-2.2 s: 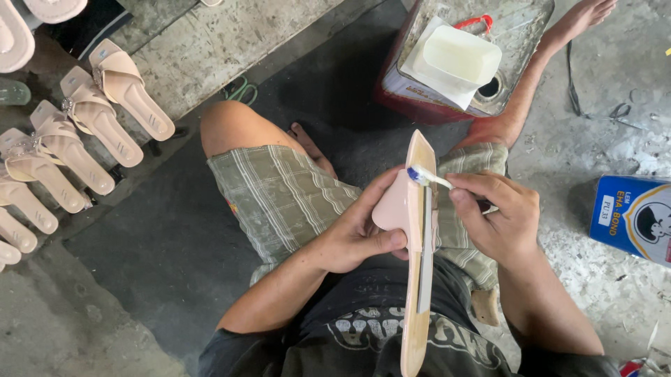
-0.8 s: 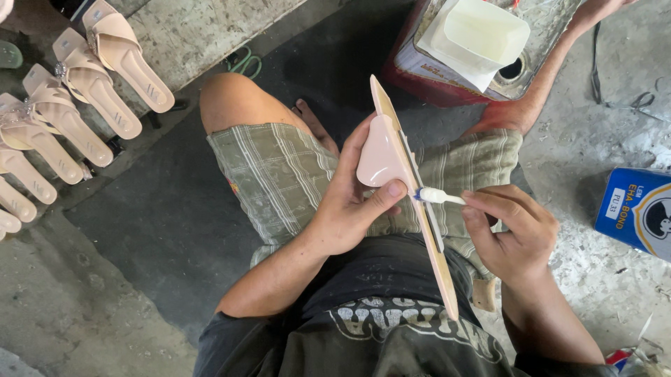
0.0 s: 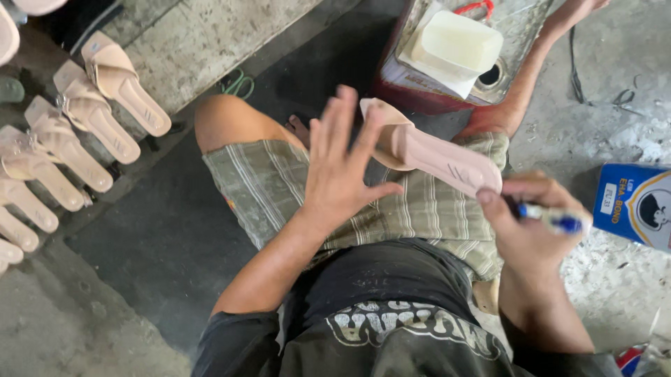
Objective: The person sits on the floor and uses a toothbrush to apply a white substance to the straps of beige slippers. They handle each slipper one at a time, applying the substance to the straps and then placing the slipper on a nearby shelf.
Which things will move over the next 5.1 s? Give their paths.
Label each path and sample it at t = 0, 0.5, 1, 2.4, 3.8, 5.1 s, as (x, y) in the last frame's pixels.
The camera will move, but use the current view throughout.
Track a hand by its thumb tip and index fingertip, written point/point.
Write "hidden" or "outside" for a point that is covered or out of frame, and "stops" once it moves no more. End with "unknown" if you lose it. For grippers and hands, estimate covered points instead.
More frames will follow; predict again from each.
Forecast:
white and blue toothbrush: (537, 213) (502, 57) (498, 62) (432, 218) (464, 181) (445, 213)
beige slipper: (430, 152) (373, 134) (352, 143) (386, 159) (431, 198) (414, 175)
left hand: (393, 181)/(369, 110) (389, 182)/(365, 126) (383, 189)/(355, 136) (389, 167)/(382, 157) (427, 262)/(424, 160) (388, 194)/(409, 141)
right hand: (483, 193)/(499, 196) (498, 73)/(509, 54) (513, 81)/(511, 75) (434, 223)/(434, 212) (464, 185)/(466, 175) (450, 209)/(457, 204)

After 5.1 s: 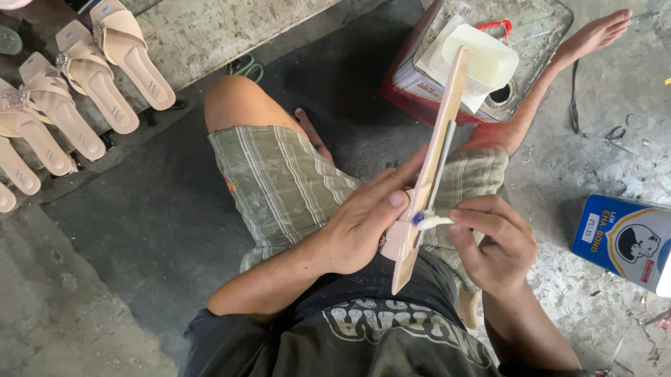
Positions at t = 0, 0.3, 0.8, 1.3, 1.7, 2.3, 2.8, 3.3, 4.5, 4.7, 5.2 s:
white and blue toothbrush: (449, 220) (450, 218) (445, 226) (467, 170) (435, 199) (497, 152) (457, 113) (522, 102) (521, 170) (509, 177) (435, 163)
beige slipper: (428, 178) (429, 177) (418, 174) (428, 194) (404, 180) (381, 152) (427, 204) (396, 60) outside stops
beige slipper: (132, 54) (132, 54) (132, 54) (132, 54) (132, 54) (132, 54) (132, 54) (132, 54) (132, 54) (130, 54) (210, 58)
left hand: (402, 193)/(425, 145) (401, 191)/(421, 145) (393, 181)/(411, 143) (393, 187)/(420, 174) (365, 166)/(401, 172) (348, 150)/(385, 144) (398, 198)/(420, 129) (371, 74)/(358, 13) (216, 73)/(181, 49) (172, 76)/(136, 75) (224, 128)/(230, 113)
right hand: (453, 217)/(461, 213) (451, 219)/(457, 213) (457, 228)/(458, 218) (468, 186)/(473, 182) (450, 204)/(450, 191) (467, 183)/(445, 175) (460, 147)/(437, 144) (505, 105)/(481, 112) (489, 167)/(492, 176) (472, 177)/(476, 185) (403, 176)/(415, 183)

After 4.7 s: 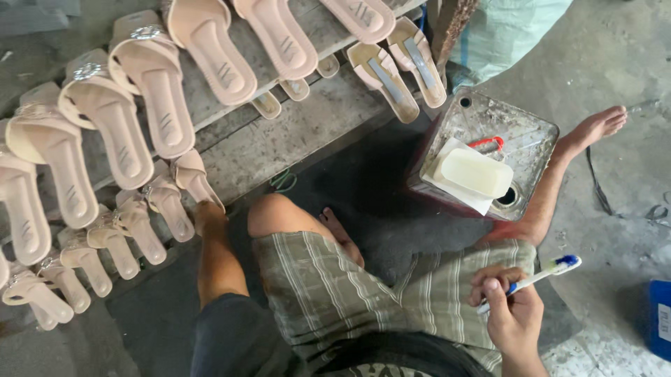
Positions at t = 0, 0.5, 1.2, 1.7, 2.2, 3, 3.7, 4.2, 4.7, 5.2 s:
white and blue toothbrush: (529, 281) (449, 271) (482, 251) (498, 179) (507, 244) (455, 297) (456, 299) (453, 325) (459, 330) (466, 342)
beige slipper: (196, 180) (255, 187) (401, 288) (390, 269) (415, 258) (424, 274) (424, 274) (429, 281) (435, 305) (440, 316)
left hand: (225, 196)/(198, 197) (262, 244)/(268, 229) (357, 244)/(401, 235) (400, 312)/(364, 244) (426, 300)/(397, 242) (430, 322)/(416, 298) (431, 324)/(417, 303) (431, 329)/(414, 301) (438, 354)/(419, 300) (442, 370)/(419, 288)
right hand: (492, 280)/(498, 288) (421, 284)/(433, 290) (477, 273)/(484, 268) (507, 185)/(503, 178) (520, 261)/(518, 248) (466, 307)/(467, 300) (464, 308)/(468, 304) (460, 327)/(461, 322) (463, 333)/(468, 328) (473, 342)/(478, 335)

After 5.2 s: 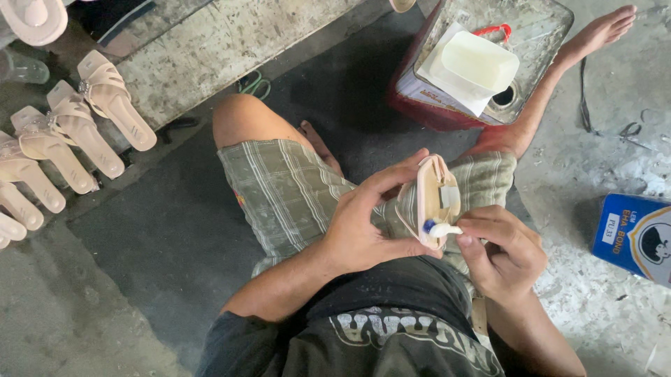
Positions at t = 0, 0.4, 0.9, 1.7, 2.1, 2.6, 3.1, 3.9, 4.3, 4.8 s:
white and blue toothbrush: (455, 229) (462, 227) (468, 227) (517, 73) (507, 69) (446, 206) (452, 217) (454, 219) (459, 214) (459, 226)
beige slipper: (433, 201) (434, 212) (447, 249) (410, 263) (391, 228) (414, 228) (418, 235) (414, 223) (411, 211) (409, 204)
left hand: (431, 253)/(414, 171) (432, 267)/(425, 170) (427, 279)/(437, 182) (375, 236)/(407, 192) (370, 204)/(368, 157) (397, 212)/(393, 151) (404, 223)/(401, 155) (401, 205)/(382, 142) (400, 199)/(375, 137) (396, 191)/(367, 131)
right hand: (462, 229)/(468, 222) (468, 224)/(476, 218) (477, 219)/(484, 215) (520, 80)/(523, 71) (518, 81)/(522, 78) (461, 208)/(460, 198) (461, 216)/(465, 207) (460, 219)/(464, 211) (468, 220)/(473, 210) (465, 228)/(472, 220)

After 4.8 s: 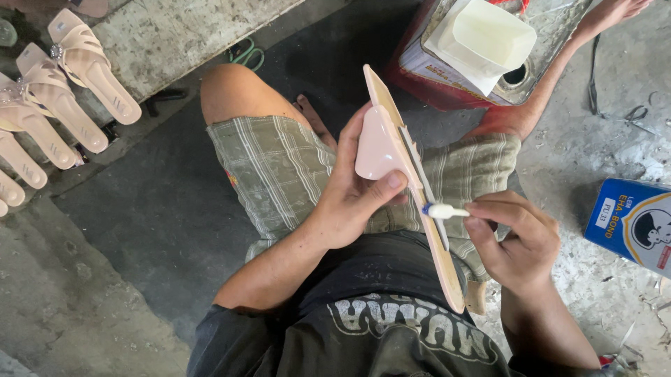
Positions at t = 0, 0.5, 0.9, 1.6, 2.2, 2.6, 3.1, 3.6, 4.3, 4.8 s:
white and blue toothbrush: (462, 213) (516, 258) (547, 104) (546, 79) (440, 188) (439, 205) (447, 220) (461, 201) (509, 123) (479, 161)
beige slipper: (412, 188) (422, 142) (433, 120) (373, 151) (405, 173) (404, 155) (404, 150) (429, 168) (441, 183) (442, 176)
left hand: (400, 176)/(370, 108) (393, 144)/(357, 83) (411, 174)/(381, 93) (399, 177)/(366, 123) (404, 185)/(399, 173) (406, 164)/(404, 154) (405, 162)/(399, 131) (425, 201)/(425, 144) (416, 219)/(435, 163) (419, 206)/(436, 144)
right hand: (469, 215)/(476, 207) (481, 222)/(500, 218) (545, 118)/(550, 116) (562, 88)/(554, 78) (449, 201)/(444, 188) (446, 211)/(446, 201) (449, 225)/(451, 217) (463, 205)/(467, 196) (511, 136)/(523, 124) (484, 167)/(493, 160)

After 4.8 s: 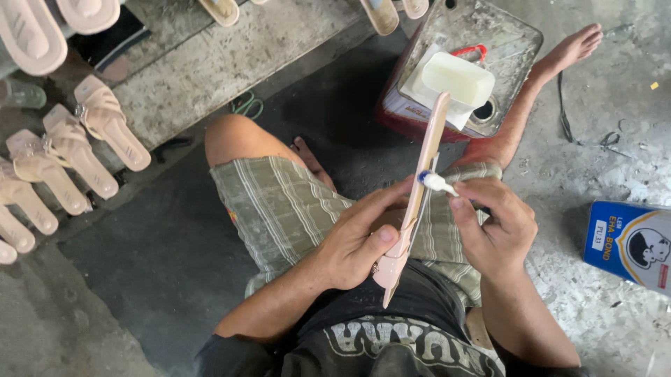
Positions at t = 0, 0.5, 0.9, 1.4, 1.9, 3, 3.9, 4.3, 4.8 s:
white and blue toothbrush: (452, 191) (434, 229) (428, 240) (425, 258) (423, 250) (446, 136) (486, 132) (482, 182) (480, 172)
beige slipper: (414, 204) (409, 199) (404, 194) (393, 187) (396, 189) (374, 215) (345, 65) (316, 7) (316, 6)
left hand: (395, 231)/(408, 177) (387, 216)/(407, 168) (381, 210)/(397, 164) (367, 196)/(383, 158) (368, 195)/(385, 161) (405, 251)/(367, 177) (335, 75)/(308, 34) (314, 10)/outside (280, 44)/(257, 0)
right hand: (457, 195)/(463, 188) (441, 226)/(447, 223) (434, 237)/(438, 232) (429, 254)/(431, 247) (433, 248)/(436, 244) (449, 186)/(422, 177) (465, 135)/(453, 138) (451, 188)/(461, 195) (448, 178)/(457, 183)

